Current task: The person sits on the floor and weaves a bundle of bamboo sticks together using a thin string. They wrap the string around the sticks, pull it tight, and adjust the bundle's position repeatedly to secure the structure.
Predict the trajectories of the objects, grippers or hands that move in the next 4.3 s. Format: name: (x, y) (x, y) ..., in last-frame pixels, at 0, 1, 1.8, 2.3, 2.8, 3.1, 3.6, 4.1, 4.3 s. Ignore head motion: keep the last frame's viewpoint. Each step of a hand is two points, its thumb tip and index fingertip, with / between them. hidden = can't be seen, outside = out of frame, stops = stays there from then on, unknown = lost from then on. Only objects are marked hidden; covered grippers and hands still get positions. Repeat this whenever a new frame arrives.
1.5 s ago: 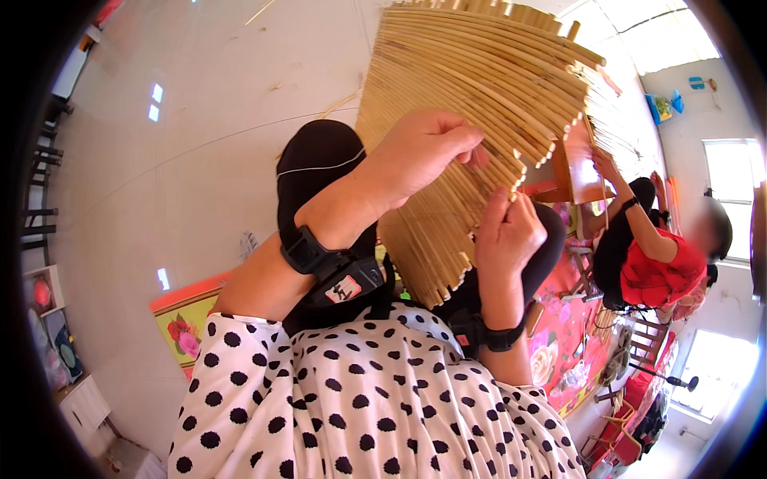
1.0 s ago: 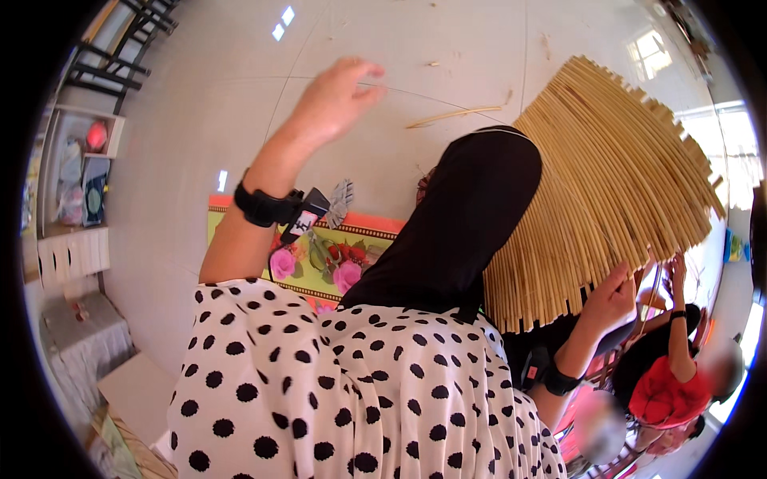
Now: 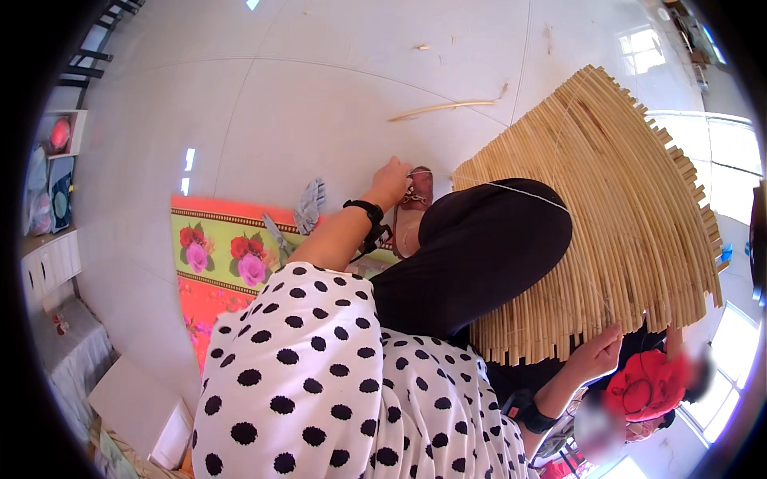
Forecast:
woven bamboo stick panel: (605, 222) (634, 251) (634, 251) (634, 251) (625, 252) (621, 251) (624, 229) (625, 239) (625, 240)
thin white string with needle: (497, 186) (534, 271) (612, 296) (601, 271) (578, 244) (572, 226) (513, 196) (522, 216) (516, 208)
left hand: (408, 179)/(405, 174) (555, 308)/(524, 302) (568, 362)/(593, 362) (579, 302)/(584, 301) (595, 274)/(589, 270) (618, 267)/(612, 261) (616, 277)/(616, 274) (604, 273)/(605, 267) (607, 289)/(603, 291)
right hand: (618, 324)/(603, 333) (602, 344)/(628, 330) (561, 355)/(562, 345) (606, 337)/(615, 327) (598, 300)/(600, 304) (631, 286)/(620, 306) (624, 285)/(617, 295) (621, 290)/(617, 291) (618, 292)/(616, 290)

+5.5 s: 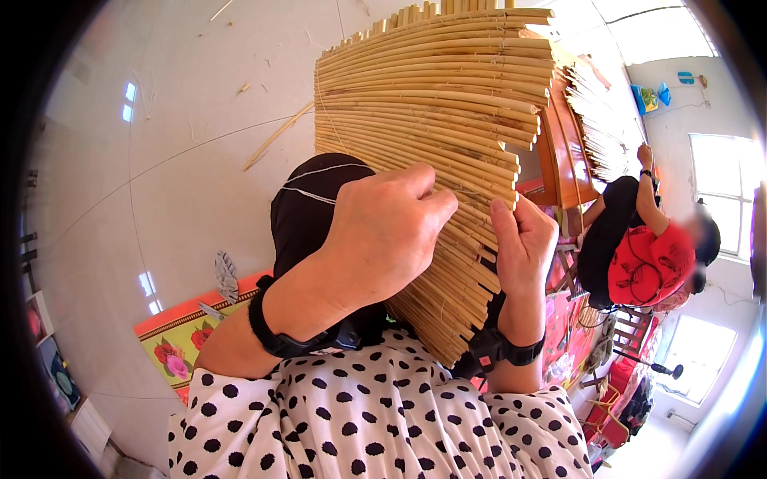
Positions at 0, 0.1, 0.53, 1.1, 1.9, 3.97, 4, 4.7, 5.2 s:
woven bamboo stick panel: (425, 144) (426, 144) (422, 144) (422, 145) (444, 154) (344, 118) (346, 117) (348, 121) (365, 80)
thin white string with needle: (312, 194) (312, 194) (309, 195) (308, 195) (310, 176) (272, 258) (273, 257) (294, 255) (323, 233)
left hand: (431, 213)/(439, 204) (430, 213)/(438, 205) (426, 214)/(435, 206) (421, 220)/(432, 209) (388, 230)/(398, 224) (261, 227)/(260, 222) (261, 226)/(262, 221) (293, 219)/(303, 203) (321, 191)/(346, 182)
right hand: (493, 200)/(497, 216) (492, 201)/(496, 216) (490, 202)/(494, 216) (489, 203)/(495, 217) (429, 233)/(449, 232) (367, 239)/(372, 196) (368, 238)/(373, 196) (372, 239)/(372, 197) (363, 230)/(396, 207)

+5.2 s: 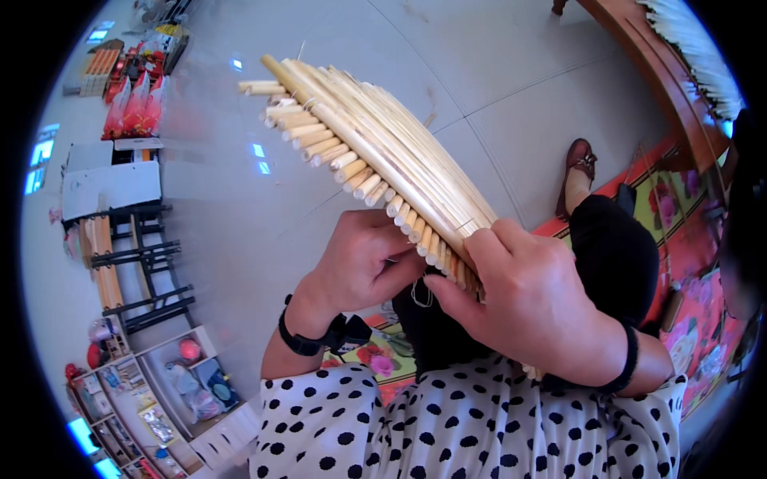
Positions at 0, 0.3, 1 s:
woven bamboo stick panel: (395, 168) (413, 158) (411, 113)
thin white string with needle: (421, 291) (437, 273) (423, 250)
left hand: (414, 255)/(434, 242) (438, 225)/(440, 217) (447, 162)/(435, 161)
right hand: (449, 288)/(477, 262) (451, 235)/(494, 244) (456, 149)/(502, 162)

